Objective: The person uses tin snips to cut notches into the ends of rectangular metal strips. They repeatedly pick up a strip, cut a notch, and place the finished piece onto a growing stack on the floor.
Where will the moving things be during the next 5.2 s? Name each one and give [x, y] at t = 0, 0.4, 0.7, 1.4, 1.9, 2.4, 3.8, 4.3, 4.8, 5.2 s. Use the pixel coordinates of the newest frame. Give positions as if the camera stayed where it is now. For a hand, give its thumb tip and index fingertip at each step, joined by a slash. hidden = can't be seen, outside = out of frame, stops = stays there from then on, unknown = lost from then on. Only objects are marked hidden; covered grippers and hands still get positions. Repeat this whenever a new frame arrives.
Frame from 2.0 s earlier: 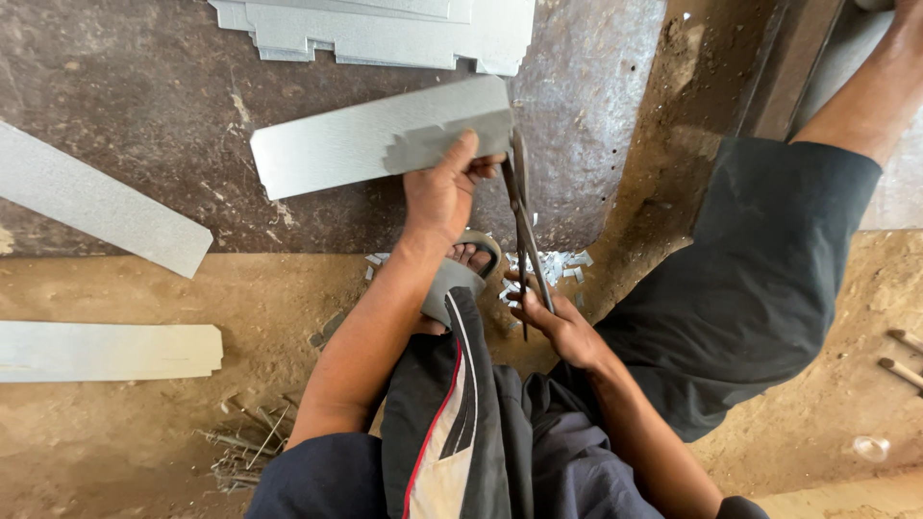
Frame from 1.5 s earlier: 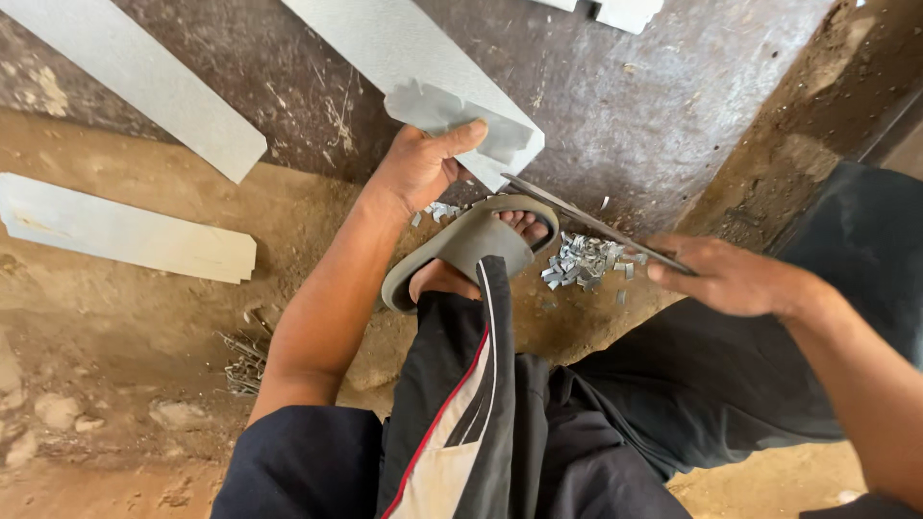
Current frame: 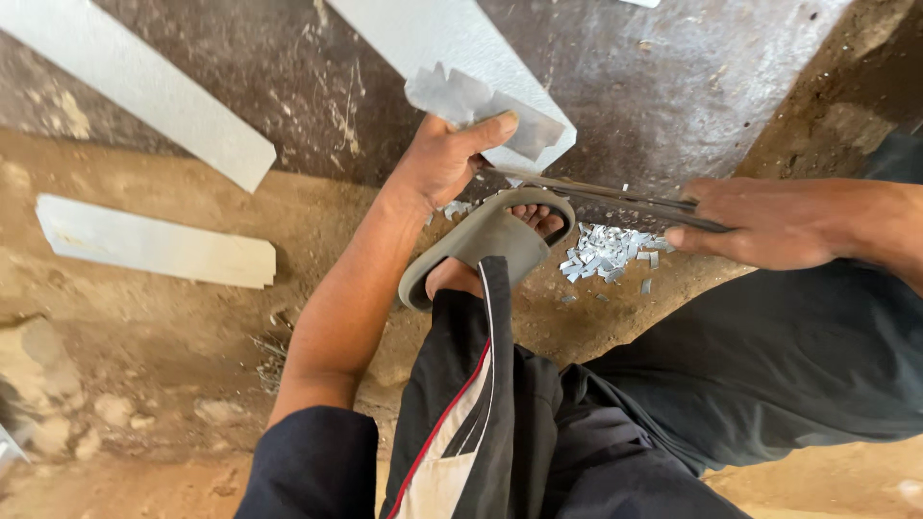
long dark tin snips: [606, 198] [648, 187] [726, 150] [747, 123] stops
small notched metal template: [483, 112] [461, 69] [475, 83] [487, 130] [422, 154] hidden [419, 156] stops
long silver metal strip: [454, 50] [385, 9] [412, 32] [438, 90] [473, 60] [394, 57] outside stops
left hand: [505, 122]/[505, 89] [485, 74]/[488, 54] [500, 82]/[505, 64] [496, 129]/[521, 128] [438, 166]/[457, 180] [434, 107]/[424, 108] outside outside outside outside
right hand: [674, 236]/[712, 235] [698, 248]/[677, 226] [684, 215]/[673, 221] [563, 148]/[556, 150] [607, 92]/[602, 89] [555, 125]/[542, 120] [574, 49]/outside [624, 219]/[589, 181] [607, 130]/[644, 156] [613, 122]/[648, 154]

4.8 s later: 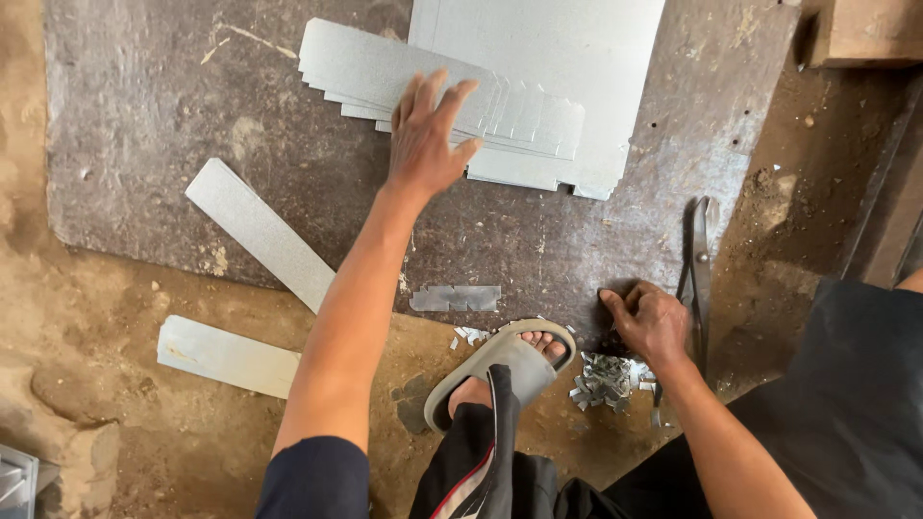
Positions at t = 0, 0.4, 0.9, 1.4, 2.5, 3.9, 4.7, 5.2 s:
long silver metal strip: [265, 236] [265, 236] [265, 236] [263, 236] [437, 244] [486, 252] stops
left hand: [488, 133]/[481, 61] [499, 115]/[504, 48] [490, 109]/[500, 55] [315, 283]/[269, 274] [491, 289]/[493, 290] [410, 254]/[398, 248] [432, 258]/[403, 221] [437, 285]/[420, 259]
right hand: [597, 288]/[629, 308] [599, 283]/[631, 307] [601, 283]/[628, 306] [606, 281]/[625, 302] [506, 275]/[504, 285] [568, 262]/[581, 266] [565, 270]/[586, 231] [566, 270]/[586, 235]

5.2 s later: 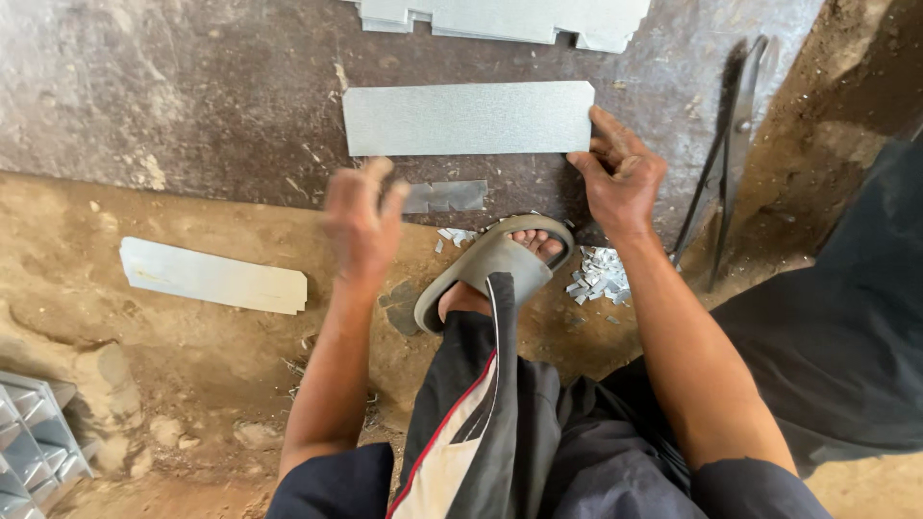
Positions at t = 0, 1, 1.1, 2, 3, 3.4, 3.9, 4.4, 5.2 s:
long dark tin snips: [733, 151] [733, 151] [733, 151] [733, 151] [733, 151] [733, 151] [736, 160] [723, 198] [619, 222]
small notched metal template: [440, 196] [556, 125] [558, 132] [556, 134] [556, 132] [535, 141] [537, 156] [537, 154] [559, 119]
left hand: [409, 173]/[382, 142] [543, 154]/[555, 129] [540, 153]/[554, 131] [546, 152]/[552, 141] [542, 149]/[550, 141] [582, 201]/[581, 208] [554, 158]/[556, 141] [555, 155]/[557, 140] [582, 123]/[595, 111]
right hand: [566, 142]/[592, 92] [569, 142]/[596, 87] [571, 142]/[605, 89] [570, 143]/[599, 101] [569, 140]/[605, 97] [585, 150]/[612, 113] [674, 205]/[735, 176] [676, 230]/[686, 262] [595, 279]/[582, 268]

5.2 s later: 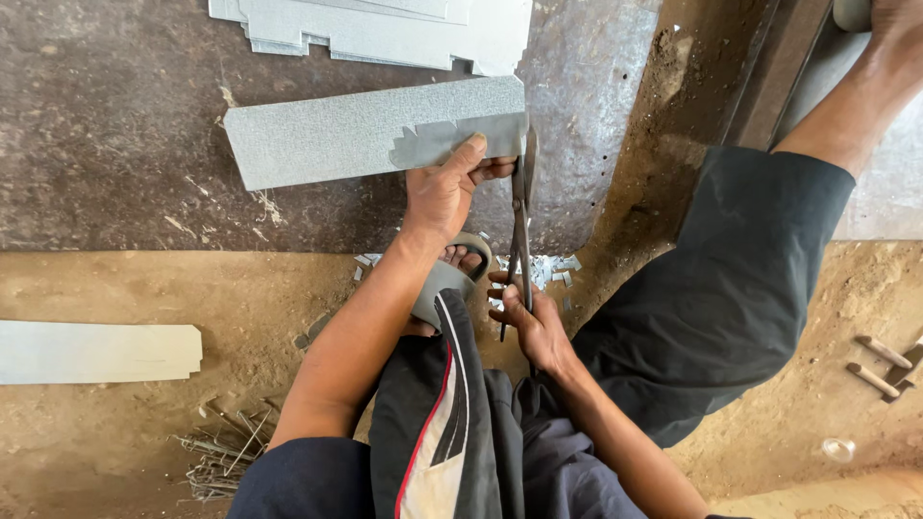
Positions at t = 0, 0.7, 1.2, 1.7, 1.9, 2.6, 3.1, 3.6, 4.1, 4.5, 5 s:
long dark tin snips: [521, 231] [522, 234] [508, 240] [493, 246] [492, 248] [497, 244] [498, 236] [551, 208] [616, 153] stops
small notched metal template: [456, 141] [452, 146] [403, 120] [378, 169] [379, 172] [390, 177] [393, 172] [356, 138] [409, 160] [409, 170] [425, 179]
long silver metal strip: [374, 133] [367, 135] [327, 113] [342, 129] [348, 137] [363, 135] [364, 128] [273, 110] [351, 148] [356, 158] [376, 166]
left hand: [478, 144]/[487, 133] [475, 150]/[481, 135] [422, 126]/[431, 111] [393, 178]/[400, 159] [393, 183]/[398, 159] [407, 189]/[407, 158] [408, 184]/[412, 163] [374, 144]/[383, 128] [415, 161]/[440, 151] [415, 172]/[420, 154] [425, 184]/[431, 167]
right hand: [507, 285]/[493, 278] [507, 275]/[514, 293] [514, 300]/[496, 285] [542, 277]/[526, 272] [542, 275]/[534, 266] [550, 265]/[576, 261] [556, 256]/[591, 262] [586, 257]/[561, 259] [575, 211]/[577, 197] [494, 204]/[488, 216] [493, 217]/[509, 209]

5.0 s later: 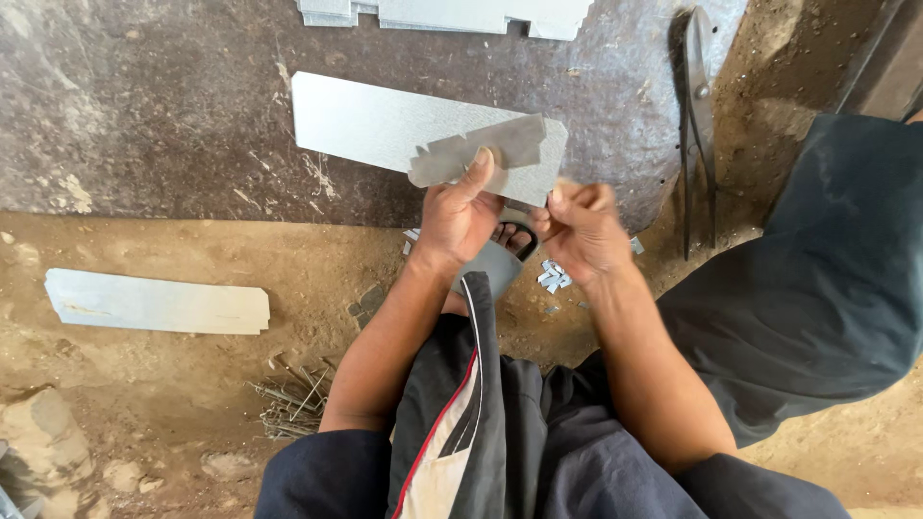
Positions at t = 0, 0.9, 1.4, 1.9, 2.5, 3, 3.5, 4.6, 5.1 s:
small notched metal template: [477, 150] [450, 150] [360, 205] [374, 209] [358, 207] stops
long silver metal strip: [427, 137] [368, 121] [417, 190] [415, 180] [460, 119] [450, 144] [452, 130] [426, 103] [426, 101]
left hand: [476, 156]/[485, 137] [464, 159]/[467, 143] [337, 139]/[339, 117] [345, 152]/[351, 123] [349, 200]/[292, 175] [342, 149]/[329, 136] [345, 144]/[334, 142] [334, 133]/[295, 94] [354, 129]/[301, 89]
right hand: [549, 191]/[566, 184] [586, 250]/[581, 238] [630, 193]/[547, 220] [505, 223]/[495, 224] [550, 129]/[545, 123] [567, 132]/[555, 126] [554, 128]/[558, 129] [530, 132]/[553, 80] [532, 132]/[553, 76]

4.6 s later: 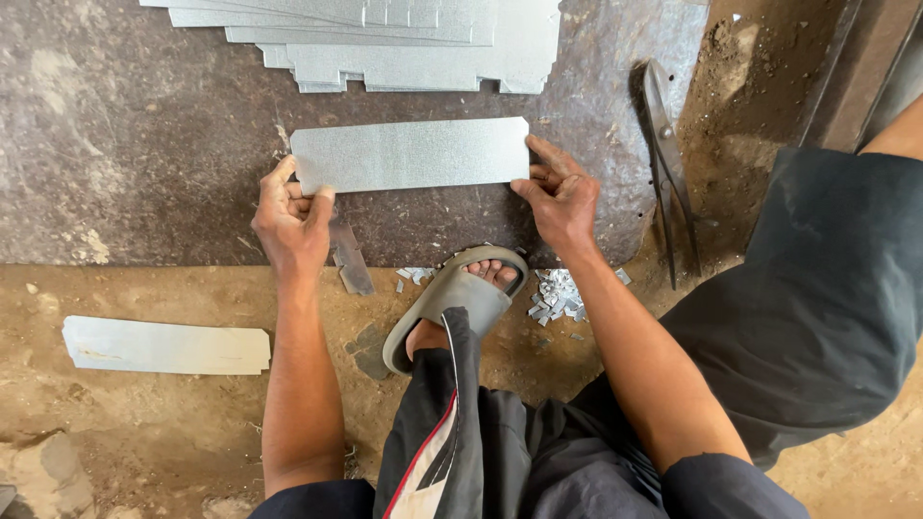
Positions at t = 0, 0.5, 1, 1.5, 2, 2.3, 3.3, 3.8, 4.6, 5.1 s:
small notched metal template: [348, 255] [348, 255] [348, 255] [348, 255] [344, 247] [361, 253] [493, 161] [495, 162] [482, 177] [481, 180]
long silver metal strip: [410, 154] [409, 153] [413, 151] [416, 152] [418, 151] [414, 153] [401, 154] [403, 155] [428, 160] [424, 162]
left hand: [325, 184]/[289, 151] [343, 180]/[293, 148] [341, 176]/[294, 142] [319, 210]/[270, 183] [351, 271]/[336, 234] [351, 248]/[349, 239] [482, 184]/[490, 170] [484, 185]/[492, 170] [506, 188]/[516, 185] [507, 171]/[517, 162]
right hand: [509, 176]/[527, 129] [511, 177]/[526, 126] [511, 175]/[522, 128] [514, 179]/[528, 133] [513, 176]/[528, 131] [510, 176]/[523, 125] [512, 172]/[534, 130] [509, 170]/[529, 130] [536, 186]/[554, 158] [634, 199]/[679, 184]

